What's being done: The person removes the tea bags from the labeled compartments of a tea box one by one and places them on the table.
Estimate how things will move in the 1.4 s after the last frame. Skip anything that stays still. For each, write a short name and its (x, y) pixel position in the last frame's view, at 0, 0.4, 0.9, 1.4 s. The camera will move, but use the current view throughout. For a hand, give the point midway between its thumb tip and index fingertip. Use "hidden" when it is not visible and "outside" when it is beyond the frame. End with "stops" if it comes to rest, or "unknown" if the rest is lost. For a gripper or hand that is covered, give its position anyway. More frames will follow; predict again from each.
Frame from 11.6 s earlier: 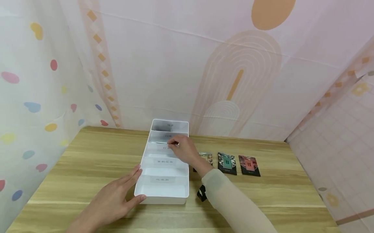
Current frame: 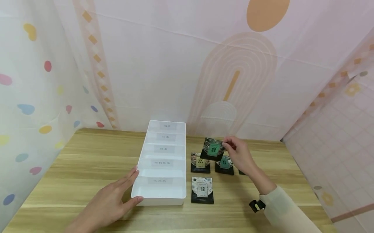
green and black tea bag packet: (213, 150) (223, 162) (230, 174) (231, 185)
right hand: (213, 144) (222, 155) (228, 166) (228, 174)

